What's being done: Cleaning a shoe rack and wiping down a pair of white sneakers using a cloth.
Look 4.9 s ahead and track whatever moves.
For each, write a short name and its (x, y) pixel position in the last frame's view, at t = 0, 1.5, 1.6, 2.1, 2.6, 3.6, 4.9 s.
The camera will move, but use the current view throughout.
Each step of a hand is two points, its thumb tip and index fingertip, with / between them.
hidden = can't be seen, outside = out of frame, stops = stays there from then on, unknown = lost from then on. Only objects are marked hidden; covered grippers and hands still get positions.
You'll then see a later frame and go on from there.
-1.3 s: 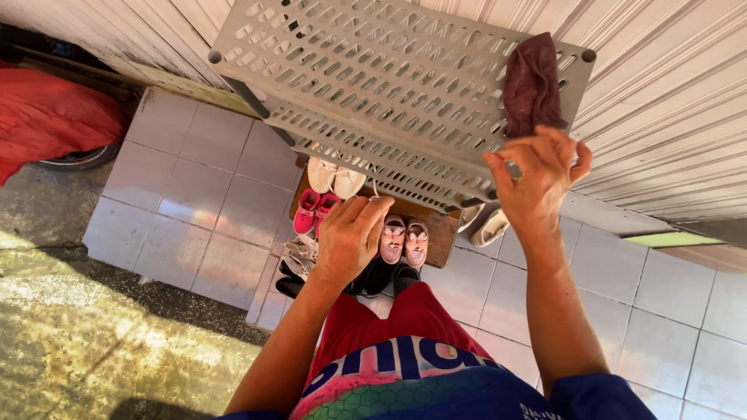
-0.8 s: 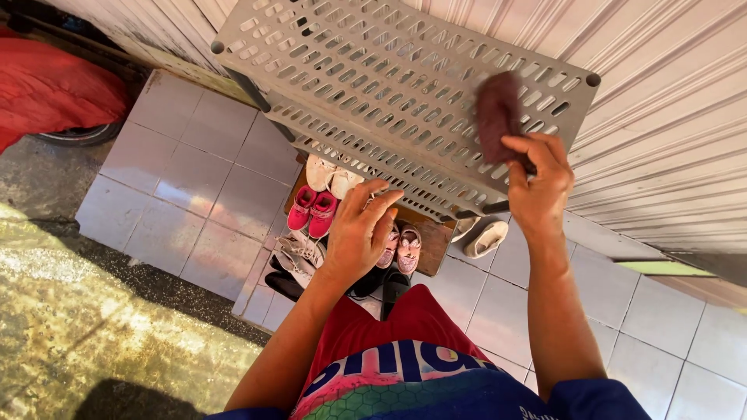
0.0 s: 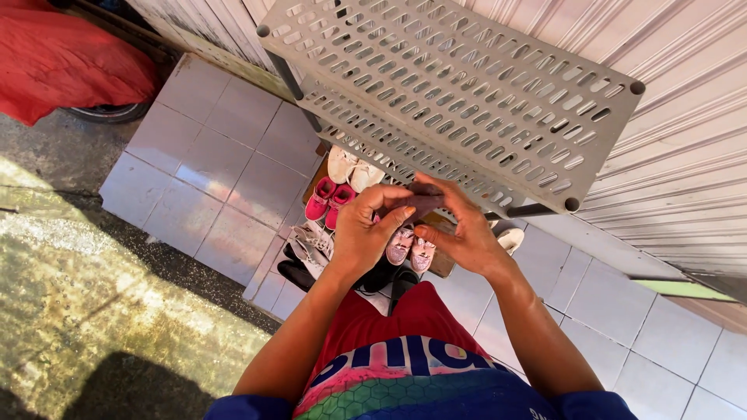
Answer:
dark maroon cloth: (416, 204) (482, 105) (467, 95) (519, 70) (451, 49) (373, 9) (372, 69)
left hand: (415, 212)/(410, 196) (402, 98)/(396, 63) (402, 97)/(396, 61) (400, 90)/(390, 55) (322, 41)/(286, 11) (318, 47)/(283, 16) (309, 49)/(292, 19)
right hand: (410, 230)/(415, 174) (436, 97)/(463, 65) (422, 95)/(432, 59) (478, 67)/(489, 33) (405, 56)/(412, 19) (340, 10)/outside (347, 88)/(338, 55)

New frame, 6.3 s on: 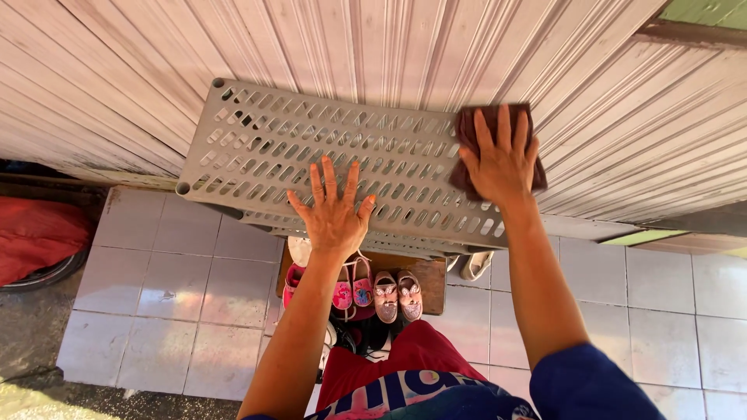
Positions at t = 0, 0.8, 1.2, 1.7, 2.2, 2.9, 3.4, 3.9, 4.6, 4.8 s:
dark maroon cloth: (497, 149) (484, 148) (422, 179) (423, 158) (367, 128) (296, 122) (423, 145) (308, 122) (318, 163) (302, 167)
left hand: (371, 197)/(352, 167) (374, 196)/(354, 163) (364, 189)/(355, 161) (468, 180)/(454, 140) (399, 144)/(391, 107) (334, 130)/(316, 100) (462, 174)/(458, 133) (343, 125)/(320, 94) (362, 181)/(338, 146) (343, 182)/(321, 150)
right hand: (460, 148)/(477, 113) (441, 150)/(457, 112) (405, 164)/(402, 126) (483, 147)/(479, 117) (481, 149)/(480, 120) (485, 147)/(480, 118) (485, 142)/(480, 116) stops

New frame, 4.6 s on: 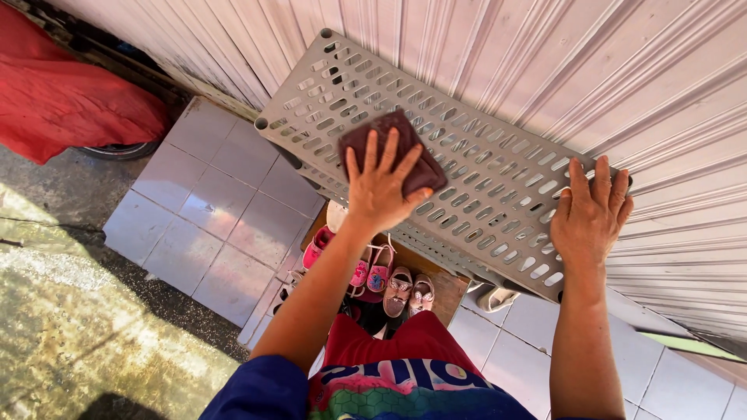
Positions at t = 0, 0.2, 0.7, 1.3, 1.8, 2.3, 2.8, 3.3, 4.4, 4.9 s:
dark maroon cloth: (392, 156) (378, 155) (306, 129) (384, 155) (323, 84) (439, 119) (359, 87) (414, 137) (440, 184) (376, 107)
left hand: (430, 188)/(416, 146) (413, 184)/(400, 145) (348, 140)/(317, 115) (419, 179)/(403, 141) (364, 87)/(334, 53) (476, 155)/(472, 110) (392, 99)/(377, 62) (442, 167)/(442, 125) (467, 209)/(463, 167) (403, 115)/(390, 77)

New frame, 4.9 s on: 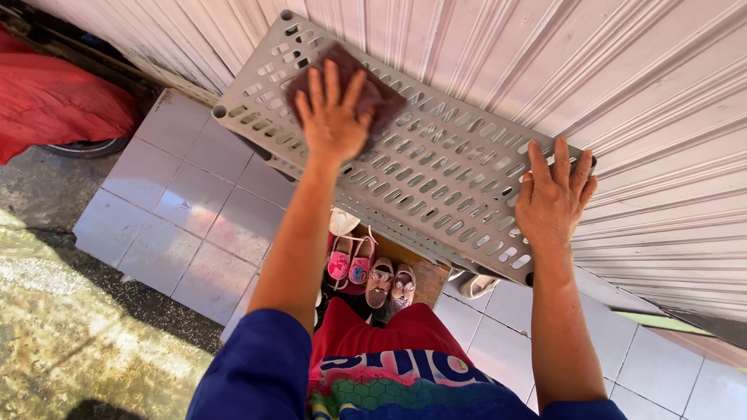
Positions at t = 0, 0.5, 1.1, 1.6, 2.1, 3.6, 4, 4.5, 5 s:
dark maroon cloth: (345, 99) (378, 98) (470, 149) (474, 153) (525, 180) (414, 181) (486, 219) (453, 178) (534, 166)
left hand: (373, 106)/(358, 69) (408, 113)/(398, 74) (441, 147)/(436, 96) (373, 146)/(358, 112) (365, 142)/(351, 121) (316, 155)/(293, 112) (319, 155)/(298, 117) (382, 170)/(376, 137) (383, 168)/(375, 135)
right hand: (530, 179)/(533, 147) (525, 178)/(532, 146) (525, 169)/(537, 145) (424, 147)/(439, 112) (487, 162)/(512, 133) (387, 202)/(385, 172) (443, 232)/(454, 200) (407, 183)/(419, 153) (494, 152)/(520, 124)

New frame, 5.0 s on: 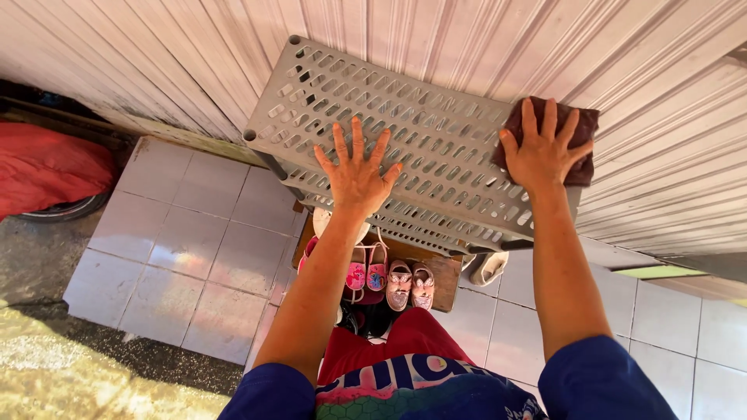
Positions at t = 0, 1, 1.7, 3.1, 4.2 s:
dark maroon cloth: (549, 141) (463, 147) (388, 112) (359, 168) (457, 177)
left hand: (397, 165)/(383, 133) (388, 158)/(378, 124) (285, 140)/(261, 111) (292, 178)/(276, 151) (266, 168)/(265, 115)
right hand: (505, 133)/(527, 102) (418, 155)/(423, 124) (348, 123)/(347, 92) (344, 180)/(327, 166) (438, 191)/(420, 184)

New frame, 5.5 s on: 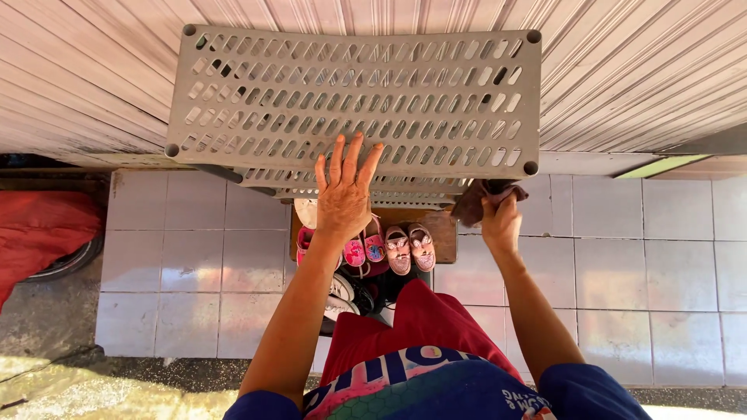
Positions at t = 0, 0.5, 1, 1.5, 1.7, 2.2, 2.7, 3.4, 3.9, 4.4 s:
dark maroon cloth: (484, 198) (421, 174) (443, 163) (344, 140) (344, 151) (397, 141) (404, 140) (380, 152) (423, 122) (340, 92)
left hand: (360, 187)/(379, 145) (341, 223)/(349, 183) (331, 227)/(328, 186) (329, 219)/(317, 186) (323, 223)/(317, 187) (331, 214)/(319, 177) (318, 210)/(315, 170) (303, 174)/(290, 149) (295, 162)/(282, 143) (277, 166)/(261, 154)
right hand: (484, 200)/(498, 200) (402, 188)/(412, 163) (428, 168)/(438, 154) (342, 163)/(338, 150) (342, 169)/(327, 157) (376, 153)/(388, 141) (386, 150)/(399, 125) (370, 164)/(373, 135) (425, 124)/(419, 106) (307, 115)/(302, 86)

